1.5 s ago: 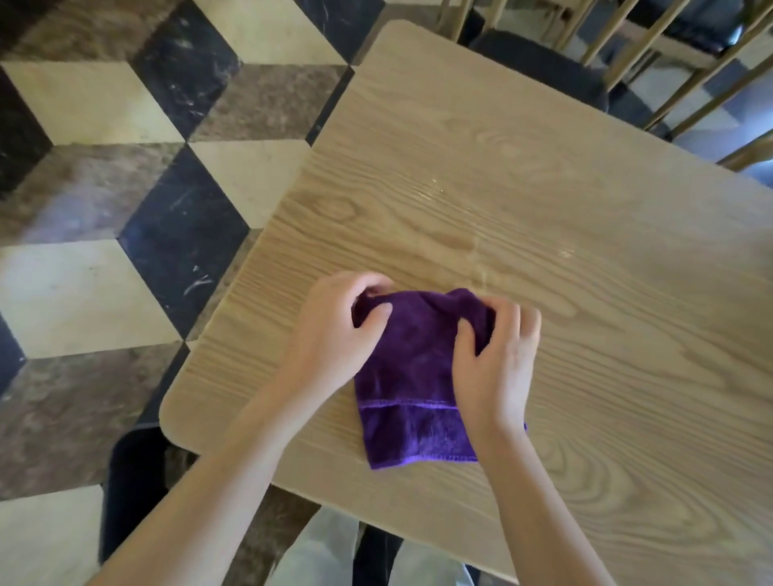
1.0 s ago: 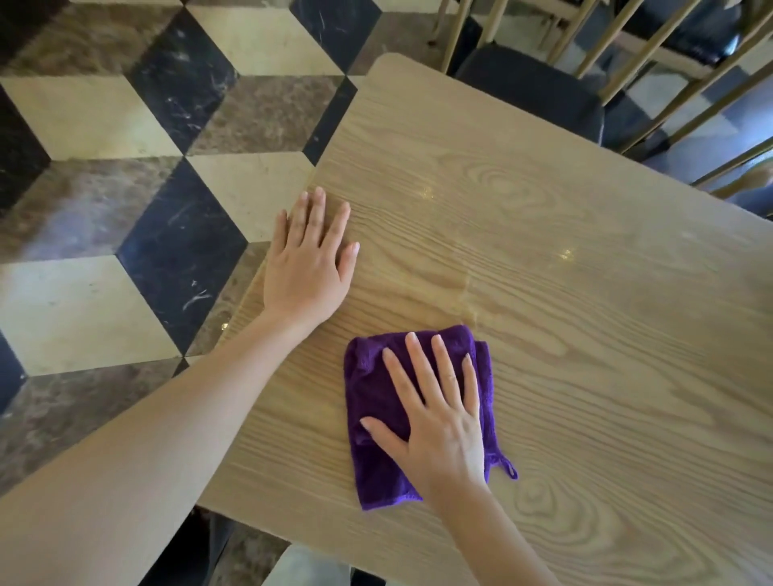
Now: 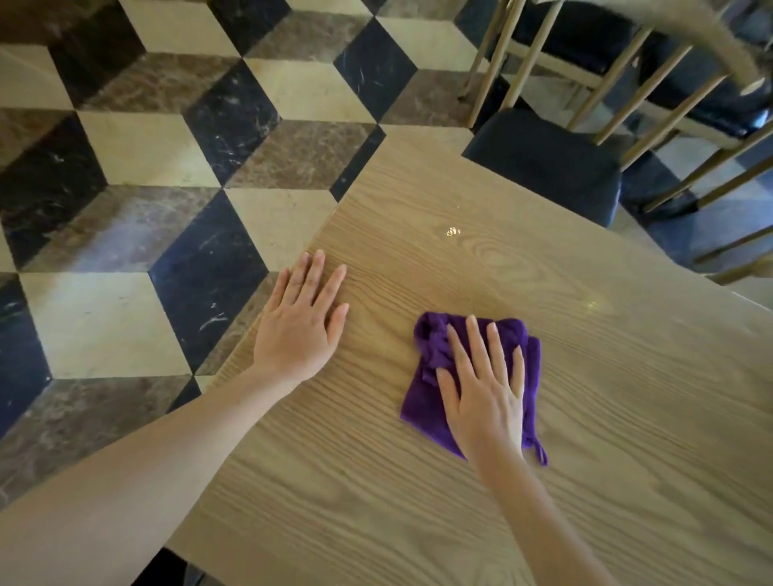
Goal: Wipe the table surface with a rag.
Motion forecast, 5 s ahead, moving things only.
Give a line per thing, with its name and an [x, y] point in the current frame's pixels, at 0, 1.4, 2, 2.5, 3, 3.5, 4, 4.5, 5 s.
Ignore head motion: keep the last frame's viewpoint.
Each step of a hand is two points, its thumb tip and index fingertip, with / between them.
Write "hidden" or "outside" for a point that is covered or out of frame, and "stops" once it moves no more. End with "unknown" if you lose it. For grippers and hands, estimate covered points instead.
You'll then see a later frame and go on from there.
purple rag: [475, 384] [513, 226] [618, 326] [551, 414] [383, 536] [485, 281] [472, 262] [354, 499] [363, 347]
left hand: [343, 302]/[335, 264] [343, 301]/[332, 267] [345, 300]/[331, 263] [343, 300]/[334, 261] [341, 304]/[338, 263] [341, 302]/[335, 262] [339, 303]/[338, 263] [332, 315]/[332, 270] [236, 449]/[238, 394]
right hand: [446, 370]/[455, 336] [496, 208]/[502, 184] [603, 305]/[623, 284] [539, 387]/[566, 363] [369, 504]/[397, 470] [460, 259]/[481, 236] [447, 241]/[463, 220] [320, 478]/[345, 443] [325, 329]/[338, 289]

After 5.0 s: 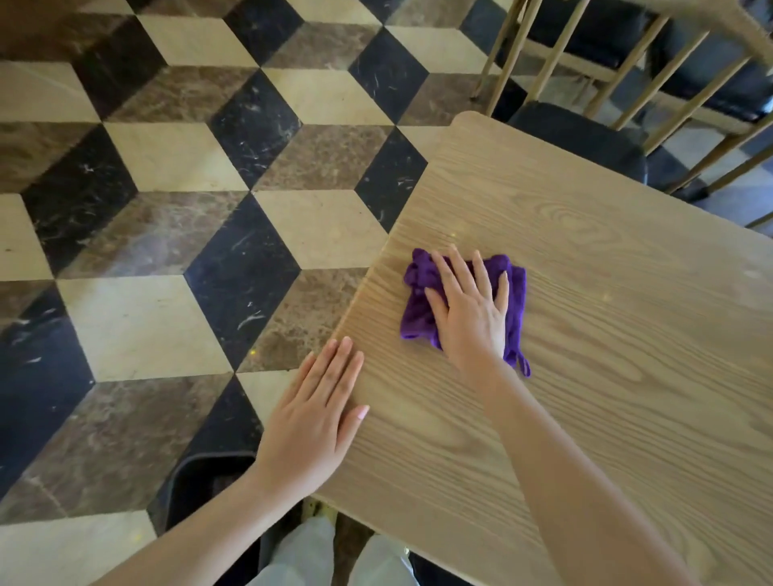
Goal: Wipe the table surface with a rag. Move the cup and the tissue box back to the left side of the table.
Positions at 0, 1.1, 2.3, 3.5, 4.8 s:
purple rag: [466, 306] [423, 306] [368, 527] hidden hidden
left hand: [363, 402]/[353, 354] [360, 405]/[350, 352] [398, 443]/[420, 394] outside outside
right hand: [429, 290]/[436, 254] [402, 299]/[402, 274] [401, 518]/[439, 426] outside outside

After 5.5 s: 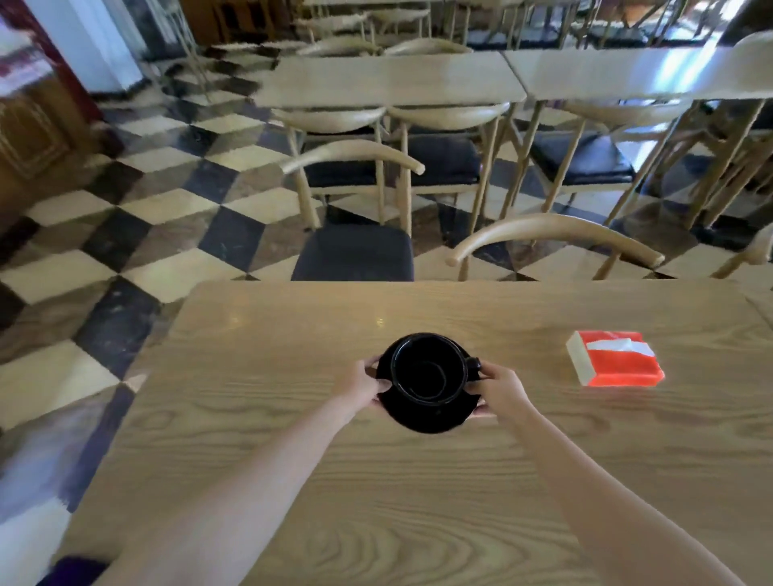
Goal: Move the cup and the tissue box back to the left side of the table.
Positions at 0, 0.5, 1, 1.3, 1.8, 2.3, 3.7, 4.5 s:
black cup with saucer: [428, 379] [271, 340] [245, 325] stops
red and white tissue box: [616, 359] [616, 359] [616, 359] [616, 359] [616, 359] [616, 359] [612, 356] [628, 263]
left hand: [391, 388]/[384, 357] [219, 354]/[224, 336] [189, 328]/[203, 318] [192, 329]/[208, 316] [189, 330]/[198, 317] [253, 284]/[265, 279] [614, 385]/[573, 331] [619, 283]/[589, 237]
right hand: [470, 397]/[456, 367] [288, 347]/[290, 323] [262, 328]/[259, 313] [266, 331]/[261, 318] [270, 325]/[272, 318] [354, 338]/[355, 332] [617, 383]/[636, 342] [632, 289]/[658, 262]

